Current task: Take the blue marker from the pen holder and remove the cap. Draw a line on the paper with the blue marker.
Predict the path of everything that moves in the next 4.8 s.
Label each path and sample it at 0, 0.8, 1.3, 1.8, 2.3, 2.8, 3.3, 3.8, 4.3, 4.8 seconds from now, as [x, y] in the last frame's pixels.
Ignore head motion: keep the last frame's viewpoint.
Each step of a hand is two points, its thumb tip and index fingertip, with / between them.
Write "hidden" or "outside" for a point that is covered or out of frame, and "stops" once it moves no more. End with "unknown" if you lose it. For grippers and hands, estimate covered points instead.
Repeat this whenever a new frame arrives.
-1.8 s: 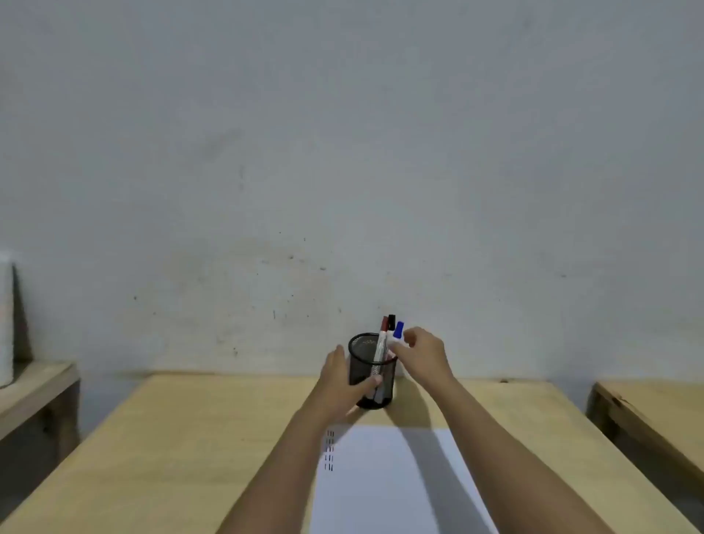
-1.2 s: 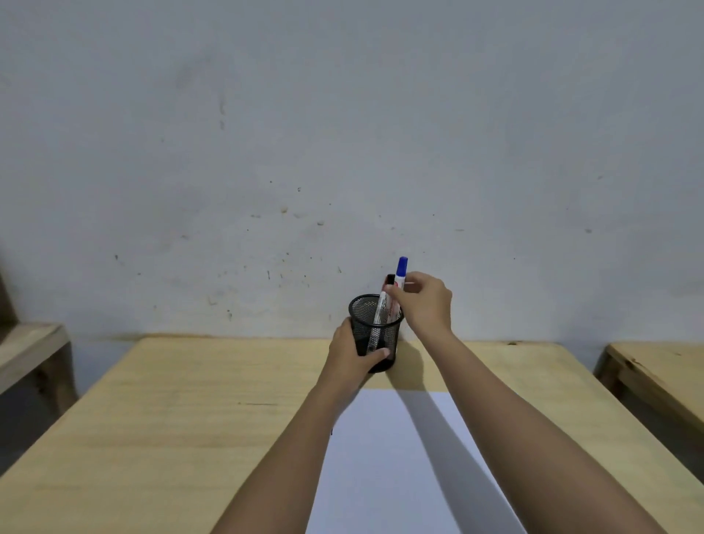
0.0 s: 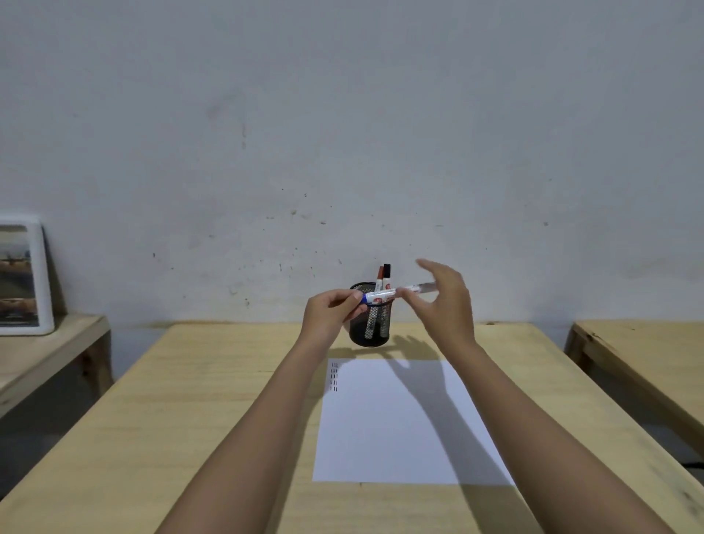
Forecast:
blue marker: [396, 293] [403, 300] [419, 326] [411, 337] [403, 338] [369, 357] [363, 360] [364, 361] [408, 344] [439, 336]
blue marker cap: [361, 298] [363, 310] [303, 367] [312, 366] stops
left hand: [360, 295]/[364, 297] [358, 315]/[359, 308] [306, 372]/[305, 367] [310, 370]/[312, 359] [325, 408]/[326, 394] [328, 415]/[327, 413] [327, 417]/[328, 414] [327, 416]/[327, 415] [328, 413]/[331, 404] [319, 372]/[320, 361]
right hand: [399, 288]/[416, 263] [388, 293]/[383, 294] [403, 324]/[402, 323] [393, 335]/[394, 336] [379, 339]/[384, 338] [350, 364]/[354, 361] [346, 366]/[352, 361] [345, 369]/[350, 365] [386, 341]/[392, 344] [419, 327]/[421, 325]

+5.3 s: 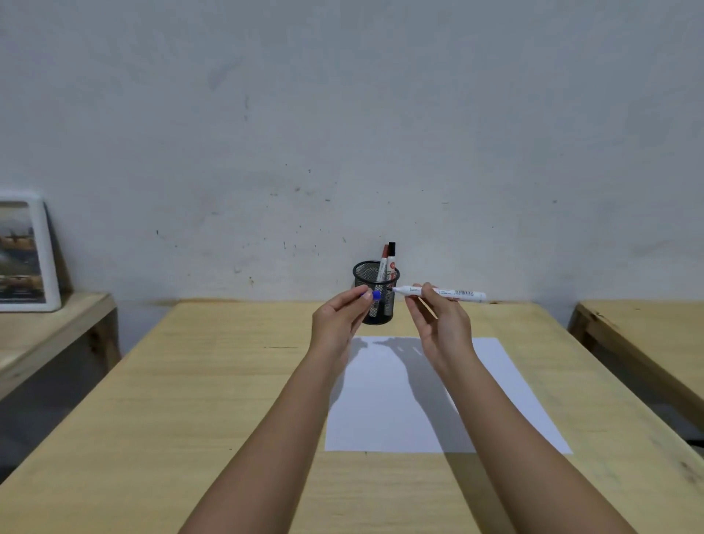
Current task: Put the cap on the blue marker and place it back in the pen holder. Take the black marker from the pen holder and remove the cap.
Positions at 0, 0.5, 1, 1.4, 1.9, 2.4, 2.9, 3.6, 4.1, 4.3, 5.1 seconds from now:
blue marker: [440, 293] [430, 292] [402, 292] [388, 303] [409, 246] [395, 264] [391, 275] [384, 279] stops
black marker: [389, 276] [389, 276] [389, 276] [389, 276] [389, 276] [389, 276] [389, 276] [401, 210] [406, 267] [412, 275] [403, 284]
blue marker cap: [374, 295] [387, 294] [359, 289] [375, 265] [424, 223] [399, 242] [396, 253] [389, 252] stops
black marker cap: [392, 249] [392, 249] [392, 249] [392, 249] [392, 249] [392, 249] [392, 249] [402, 185] [384, 265] [380, 269] [362, 284]
left hand: [372, 300]/[370, 289] [384, 297]/[384, 288] [358, 290]/[357, 280] [378, 259]/[376, 251] [386, 301]/[362, 280] [387, 299]/[366, 279] [387, 299]/[367, 279] [389, 302]/[364, 283] [379, 254]/[381, 260] [387, 274]/[389, 273] [359, 280]/[360, 278]
right hand: [420, 287]/[422, 287] [410, 287]/[414, 288] [408, 292]/[411, 287] [386, 310]/[380, 297] [400, 252]/[405, 247] [391, 274]/[397, 269] [386, 265]/[396, 262] [401, 203]/[399, 190] [408, 270]/[395, 265] [407, 281]/[392, 276] [421, 281]/[425, 282]

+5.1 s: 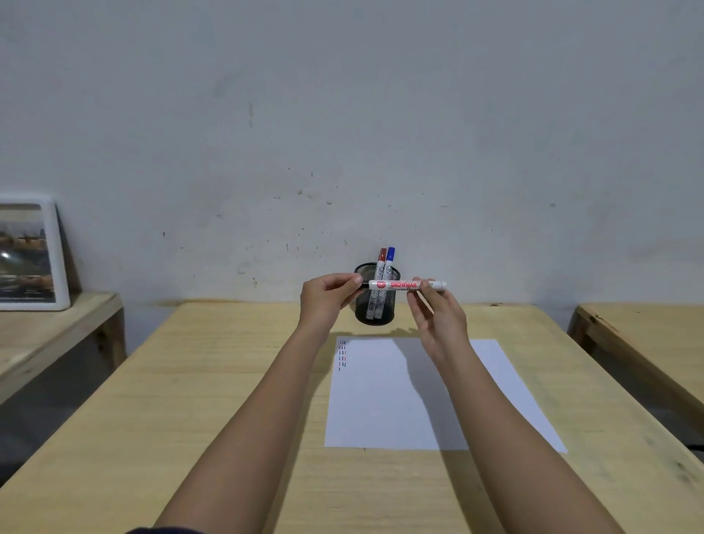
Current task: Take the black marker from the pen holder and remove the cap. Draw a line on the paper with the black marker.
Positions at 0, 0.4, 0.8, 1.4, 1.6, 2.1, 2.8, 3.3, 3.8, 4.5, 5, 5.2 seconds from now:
black marker: [403, 285] [414, 285] [408, 292] [438, 305] [430, 308] [421, 307] [435, 298] [397, 324] [387, 326] [378, 341] stops
black marker cap: [362, 285] [372, 291] [367, 298] [320, 330] [320, 332] [322, 336] [326, 343] stops
left hand: [359, 281]/[361, 279] [372, 293]/[371, 285] [363, 303]/[362, 296] [317, 328]/[319, 328] [314, 342]/[318, 338] [323, 339]/[323, 341] [330, 337]/[322, 317] [344, 393]/[343, 383] [346, 395]/[338, 391] [349, 401]/[342, 399] [348, 401]/[340, 395] [349, 401]/[343, 390]
right hand: [420, 282]/[423, 283] [412, 281]/[415, 280] [407, 286]/[406, 284] [434, 301]/[438, 298] [423, 304]/[428, 300] [415, 303]/[419, 300] [430, 292]/[435, 293] [384, 327]/[384, 327] [374, 332]/[378, 332] [364, 343]/[370, 345] stops

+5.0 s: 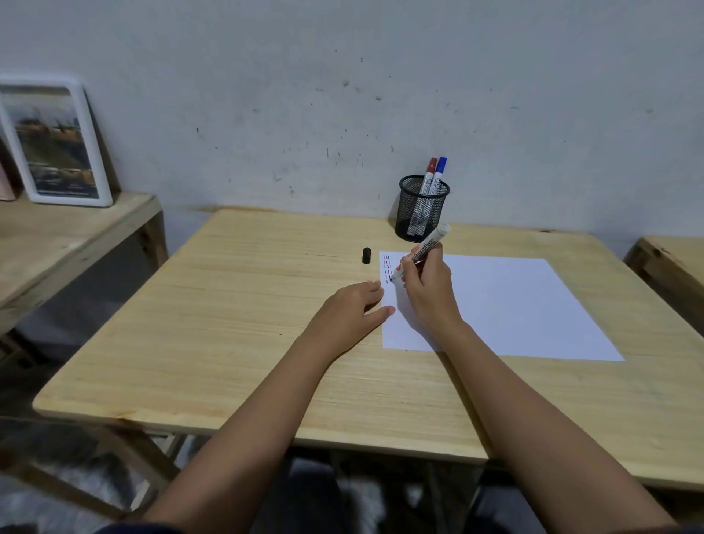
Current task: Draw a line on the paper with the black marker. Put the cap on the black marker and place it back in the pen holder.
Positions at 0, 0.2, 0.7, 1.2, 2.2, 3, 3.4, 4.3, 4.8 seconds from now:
black marker: [422, 250] [422, 250] [434, 249] [487, 229] [472, 230] [449, 224] [421, 226] [452, 174] [441, 194]
black marker cap: [366, 255] [366, 255] [366, 255] [366, 255] [409, 217] [406, 215] [408, 182] [463, 140] [450, 162]
left hand: [390, 307]/[380, 302] [391, 307]/[383, 298] [392, 307]/[381, 308] [386, 278]/[381, 268] [410, 223]/[408, 214] [409, 215]/[408, 208] [416, 183]/[412, 174] [435, 213]/[414, 194] [432, 213]/[415, 195]
right hand: [408, 253]/[413, 258] [408, 253]/[412, 257] [418, 249]/[422, 251] [472, 223]/[475, 225] [461, 223]/[464, 223] [457, 221]/[457, 218] [426, 244]/[426, 228] [442, 185]/[447, 180] [439, 190]/[449, 186]

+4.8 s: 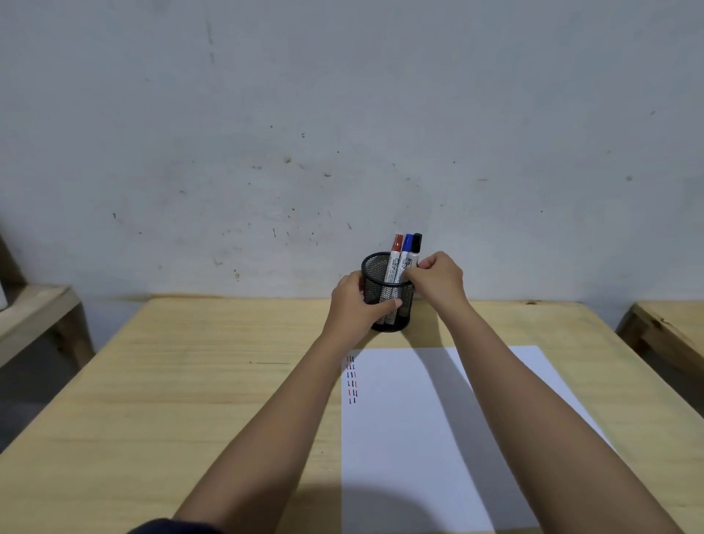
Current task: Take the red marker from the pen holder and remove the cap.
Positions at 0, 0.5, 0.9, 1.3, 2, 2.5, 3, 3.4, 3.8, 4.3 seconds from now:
red marker: [391, 273] [391, 273] [389, 270] [396, 213] [423, 270] [414, 271] [411, 285] [422, 287] [426, 284] [493, 298]
red marker cap: [397, 242] [397, 242] [393, 237] [405, 176] [398, 262] [364, 262] [360, 287] [364, 288] [367, 288] [297, 295]
left hand: [401, 301]/[380, 278] [401, 300]/[381, 277] [401, 301]/[380, 279] [403, 303]/[385, 281] [393, 259]/[394, 260] [358, 262]/[358, 255] [364, 293]/[368, 283] [366, 292]/[369, 282] [370, 294]/[368, 279] [290, 294]/[294, 295]
right hand: [407, 272]/[417, 268] [385, 249]/[401, 251] [386, 250]/[399, 250] [400, 192]/[408, 178] [413, 272]/[396, 259] [423, 282]/[418, 261] [429, 296]/[416, 280] [435, 301]/[450, 280] [443, 290]/[444, 276] [509, 305]/[513, 300]

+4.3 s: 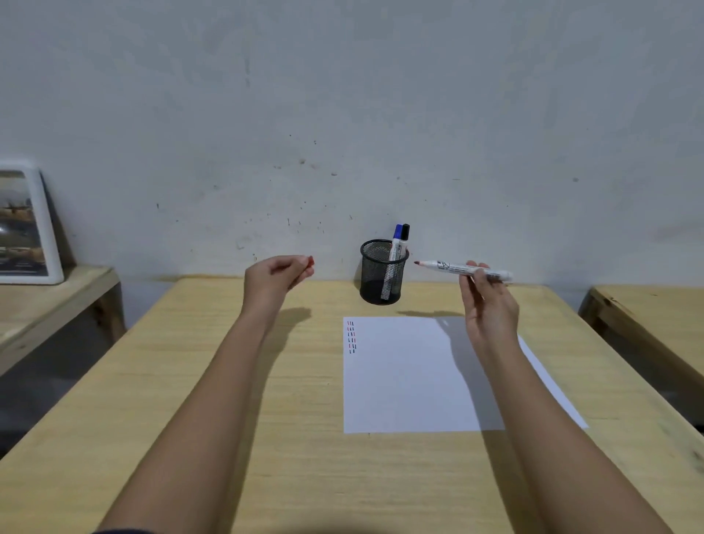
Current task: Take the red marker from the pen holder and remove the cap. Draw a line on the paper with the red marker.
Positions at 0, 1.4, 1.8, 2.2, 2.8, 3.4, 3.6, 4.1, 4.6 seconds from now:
red marker: [464, 270] [428, 285] [414, 296] [408, 296] [409, 299] [386, 313] [388, 310] [385, 317] [384, 317]
red marker cap: [310, 262] [329, 327] [328, 325] [324, 324] [329, 329] stops
left hand: [305, 262]/[308, 262] [329, 337]/[335, 329] [329, 330]/[333, 326] [331, 328]/[329, 315] [343, 370]/[343, 367] [346, 372]/[346, 360] stops
right hand: [474, 272]/[477, 268] [432, 274]/[439, 276] [417, 285]/[423, 286] [410, 288]/[416, 289] [401, 303]/[414, 290] [373, 313]/[380, 318] [366, 321]/[374, 310] [366, 329]/[367, 328] [364, 330]/[367, 329]

